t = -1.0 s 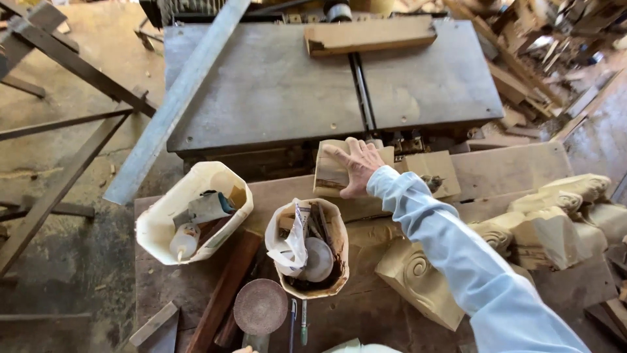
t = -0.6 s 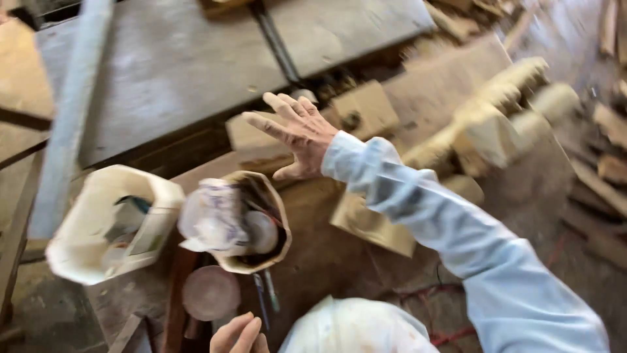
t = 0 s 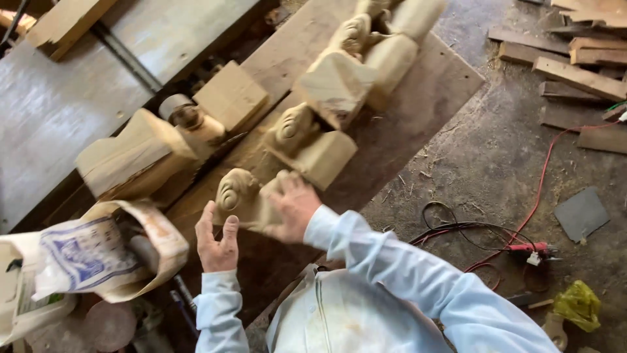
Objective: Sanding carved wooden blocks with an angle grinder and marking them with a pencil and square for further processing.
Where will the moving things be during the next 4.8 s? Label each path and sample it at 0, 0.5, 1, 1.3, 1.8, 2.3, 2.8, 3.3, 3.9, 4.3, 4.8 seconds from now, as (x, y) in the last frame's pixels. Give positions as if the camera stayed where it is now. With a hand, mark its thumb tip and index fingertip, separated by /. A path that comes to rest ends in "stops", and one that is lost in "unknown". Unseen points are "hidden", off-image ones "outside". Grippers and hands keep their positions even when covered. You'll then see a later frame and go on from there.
carved wooden block with scroll: (310, 145) (310, 145) (368, 184) (379, 189) (382, 185) (378, 177) (388, 162) (383, 163) (376, 164) (376, 162) (401, 145)
carved wooden block with scroll: (251, 202) (259, 212) stops
left hand: (233, 221)/(211, 207) (266, 251)/(240, 246) (287, 274)/(276, 262) (351, 252)/(338, 222) (368, 236)/(340, 205) (355, 219)/(334, 193) (360, 196)/(347, 173) (377, 184)/(336, 161) (354, 197)/(326, 164) (351, 186)/(330, 158) (376, 172)/(364, 163)
right hand: (263, 234)/(266, 195) (311, 194)/(324, 147) (400, 214)/(386, 174) (425, 214)/(397, 176) (432, 204)/(393, 171) (421, 170)/(388, 170) (423, 146)/(421, 129) (420, 184)/(410, 147) (393, 201)/(423, 167) (393, 198)/(427, 163) (426, 158)/(444, 132)

